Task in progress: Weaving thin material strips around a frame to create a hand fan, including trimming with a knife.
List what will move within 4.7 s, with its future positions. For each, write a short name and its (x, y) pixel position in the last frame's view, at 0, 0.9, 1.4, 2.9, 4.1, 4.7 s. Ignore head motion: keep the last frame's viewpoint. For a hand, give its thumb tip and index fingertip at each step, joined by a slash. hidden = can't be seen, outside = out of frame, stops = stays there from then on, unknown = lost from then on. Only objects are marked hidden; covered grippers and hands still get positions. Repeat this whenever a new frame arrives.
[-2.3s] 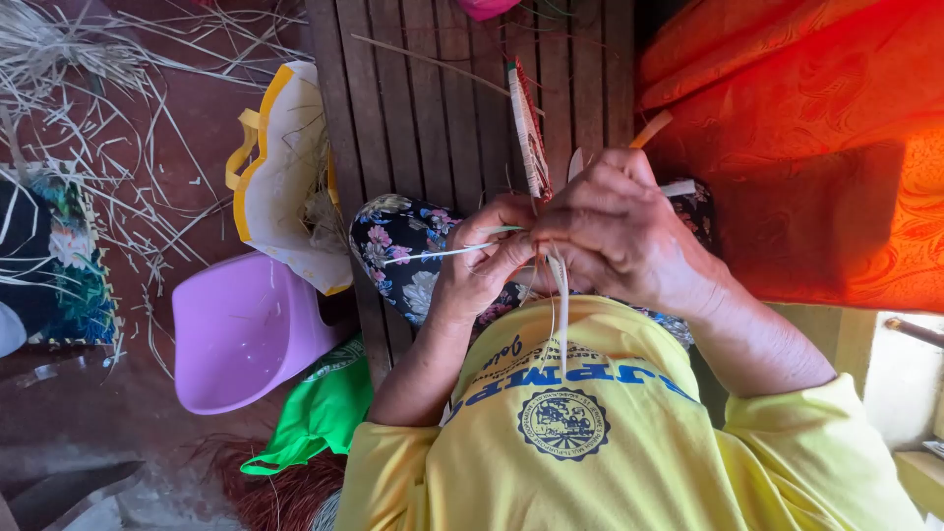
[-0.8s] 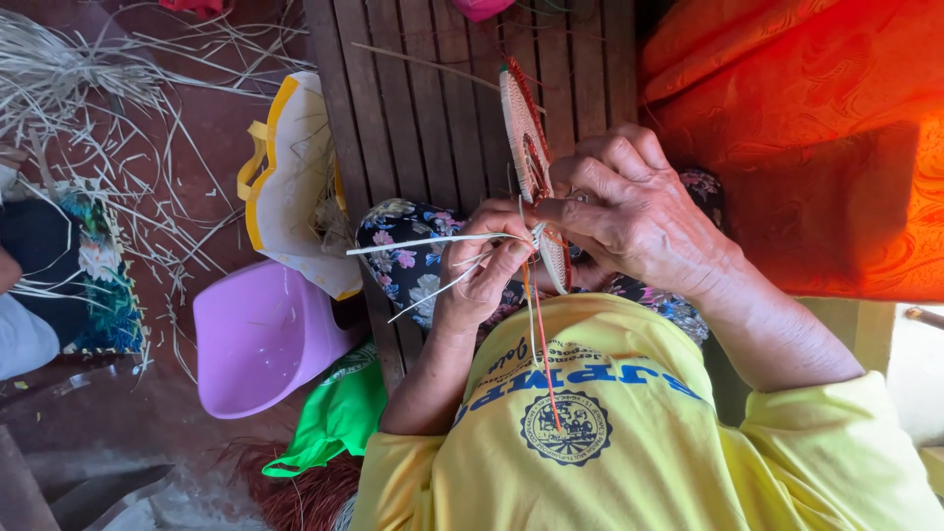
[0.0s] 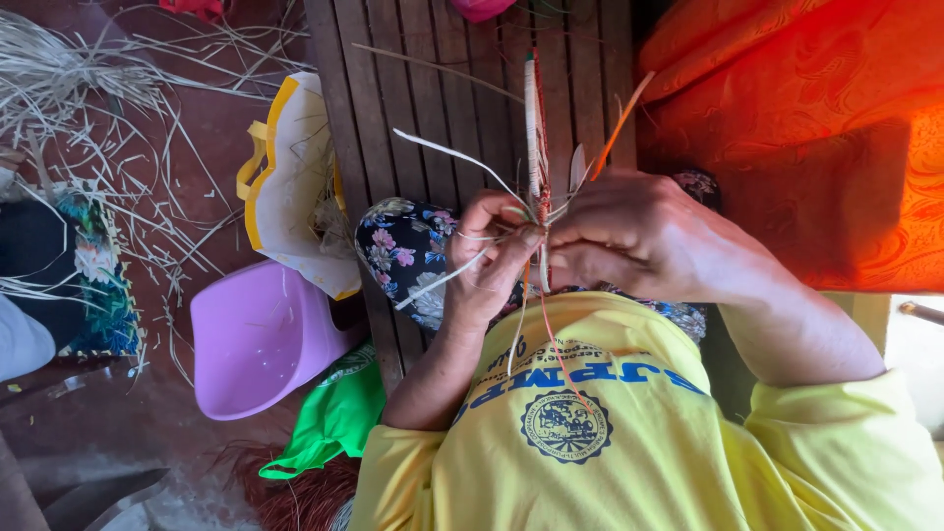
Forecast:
woven hand fan with loose strips: (537, 177) (535, 177) (536, 168) (560, 166) (572, 136) (555, 143)
left hand: (536, 235)/(524, 212) (533, 241)/(539, 240) (540, 242)/(550, 232) (551, 218)/(558, 214) (529, 222)/(526, 198) (500, 200)/(502, 191)
right hand: (554, 275)/(536, 252) (568, 247)/(544, 204) (560, 249)/(541, 215) (561, 236)/(547, 223) (564, 177)/(561, 177) (539, 200)/(534, 200)

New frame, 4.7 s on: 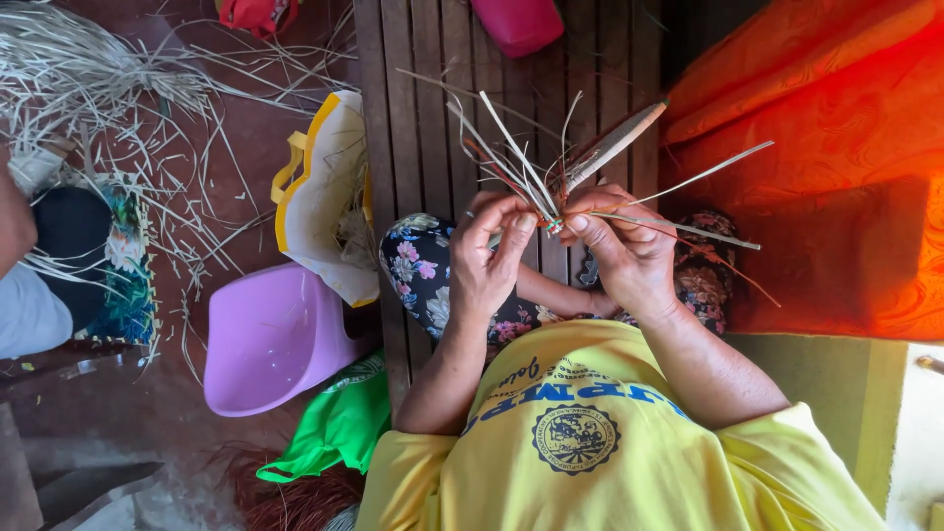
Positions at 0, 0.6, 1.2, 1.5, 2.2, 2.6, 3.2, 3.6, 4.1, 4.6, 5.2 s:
woven hand fan with loose strips: (587, 167) (584, 169) (580, 169) (578, 170) (584, 167) (589, 167) (591, 169) (591, 171) (592, 171) (595, 171) (610, 165)
left hand: (530, 216)/(532, 208) (532, 219)/(534, 202) (508, 190)/(512, 168) (521, 212)/(530, 201) (541, 222)/(558, 200) (561, 236)/(564, 208) (538, 228)/(538, 219) (528, 209)/(529, 187) (532, 212)/(544, 203) (551, 219)/(553, 205) (585, 223)/(597, 201)
right hand: (568, 218)/(563, 218) (570, 220)/(564, 219) (561, 221)/(558, 220) (559, 222)/(556, 221) (564, 211)/(559, 209) (571, 206)/(566, 206) (575, 205)/(570, 205) (571, 207)/(567, 205) (571, 207)/(567, 207) (567, 210)/(563, 210) (594, 198)/(591, 198)

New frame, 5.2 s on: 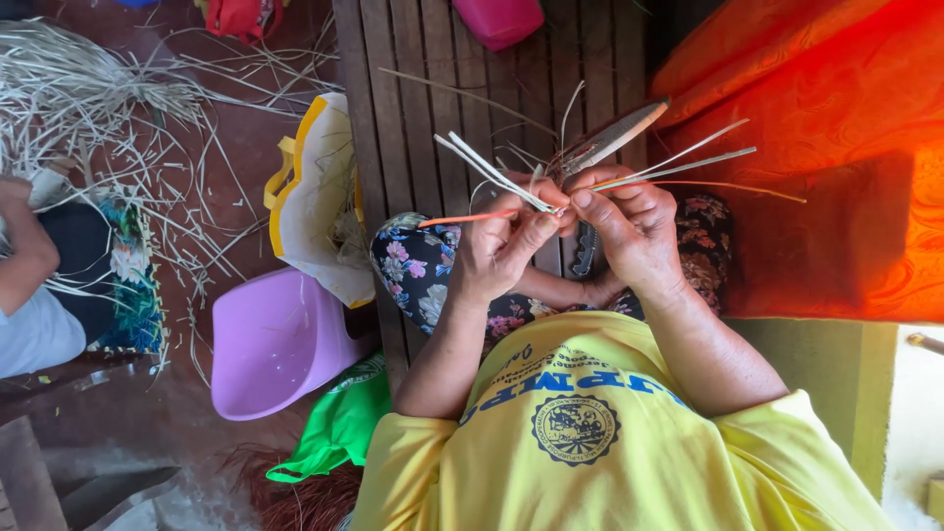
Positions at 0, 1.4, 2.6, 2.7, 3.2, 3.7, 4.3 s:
woven hand fan with loose strips: (581, 158) (580, 153) (580, 158) (577, 158) (571, 154) stops
left hand: (558, 218)/(569, 195) (535, 186)/(552, 181) (560, 194)/(572, 205) (552, 192)/(569, 210) (544, 191)/(564, 193) (531, 194)/(548, 205) (528, 198)/(540, 213)
right hand: (569, 192)/(566, 192) (568, 187)/(567, 190) (572, 199)/(575, 196) (571, 199)/(574, 199) (561, 204)/(568, 182) (591, 182)/(595, 185) (549, 204)/(550, 199)

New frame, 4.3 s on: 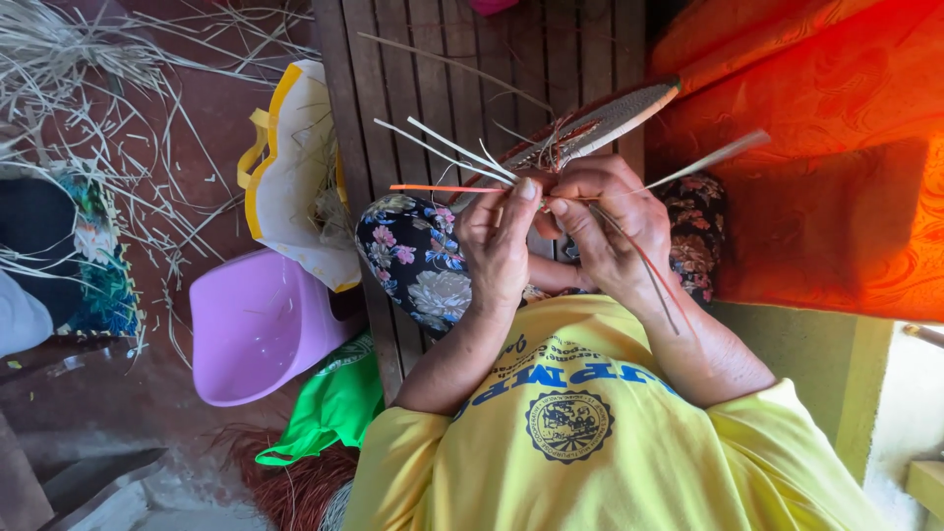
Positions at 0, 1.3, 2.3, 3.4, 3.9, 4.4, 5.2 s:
woven hand fan with loose strips: (569, 142) (566, 151) (576, 153) (577, 141) (550, 138) (183, 245) (224, 332)
small knife with dark handle: (569, 243) (569, 243) (569, 243) (569, 243) (569, 243) (581, 182) (258, 266)
left hand: (527, 188)/(540, 203) (524, 195)/(537, 198) (564, 191)/(568, 182) (544, 162)/(559, 147) (518, 141)/(539, 136) (71, 248)/(104, 250) (209, 332)/(230, 320)
right hand: (552, 197)/(552, 192) (544, 188)/(546, 188) (578, 181)/(586, 176) (582, 145)/(591, 142) (627, 99)/(634, 113) (650, 189)/(603, 164) (300, 259)/(299, 252)

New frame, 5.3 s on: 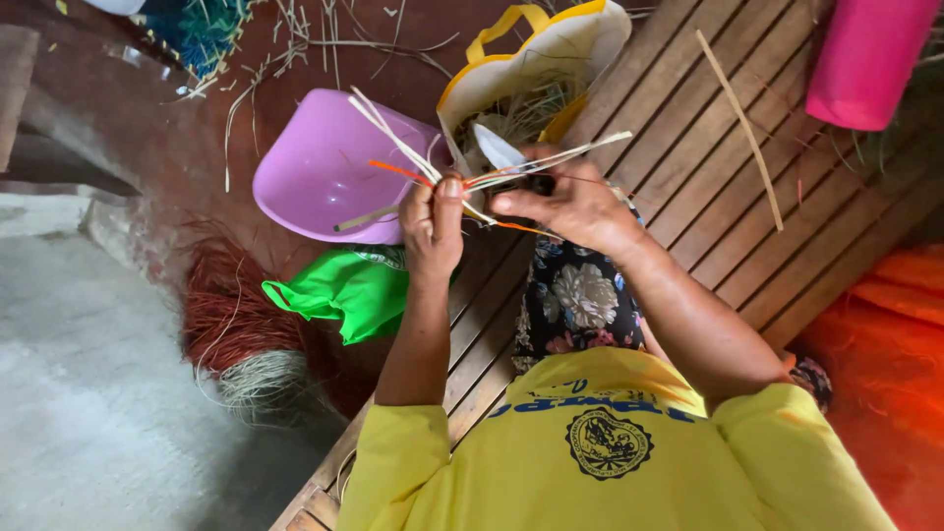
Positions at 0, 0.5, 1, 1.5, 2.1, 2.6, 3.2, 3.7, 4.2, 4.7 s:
woven hand fan with loose strips: (443, 195) (409, 183) (378, 180) (383, 173) (383, 183) (397, 179) (404, 180) (396, 172) stops
small knife with dark handle: (519, 162) (479, 143) (489, 167) (500, 189) (547, 89) (509, 149) (542, 169) (539, 157) (532, 163) (531, 169)
left hand: (450, 183)/(462, 185) (419, 179)/(431, 189) (403, 172)/(413, 184) (422, 173)/(426, 188) (407, 173)/(416, 178) (434, 171)/(438, 177) (431, 169)/(439, 177) (420, 157)/(428, 168) (425, 158)/(430, 167) (432, 163)/(437, 170)
right hand: (491, 199)/(501, 164) (476, 159)/(483, 157) (493, 182)/(498, 185) (508, 215)/(501, 212) (530, 137)/(539, 91) (511, 165)/(515, 176) (545, 175)/(541, 176) (529, 194)/(527, 187) (530, 172)/(543, 194) (528, 179)/(545, 200)

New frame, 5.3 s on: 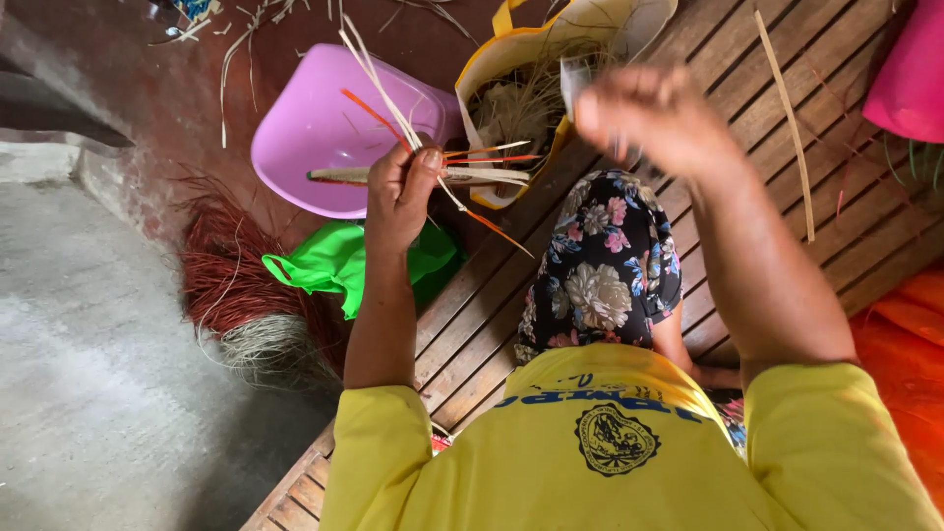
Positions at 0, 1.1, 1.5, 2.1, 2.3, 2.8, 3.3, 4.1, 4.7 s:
woven hand fan with loose strips: (419, 176) (421, 168) (423, 172) (427, 168) (417, 183) (513, 209) (610, 268) (493, 228) (468, 218)
small knife with dark handle: (593, 111) (536, 160) (541, 154) (528, 187) (616, 131) (619, 227) (699, 312) (620, 243) (629, 257)
left hand: (433, 153)/(441, 168) (460, 157)/(465, 168) (465, 161)/(468, 171) (472, 161)/(477, 176) (438, 159)/(445, 175) (593, 257)/(570, 265) (649, 343)/(614, 345) (541, 285)/(502, 287) (515, 248)/(494, 257)
right hand: (583, 107)/(591, 132) (526, 166)/(529, 181) (530, 164)/(534, 156) (526, 191)/(530, 190) (614, 125)/(604, 136) (602, 278)/(598, 232) (680, 339)/(676, 321) (617, 262)/(608, 261) (646, 283)/(638, 282)

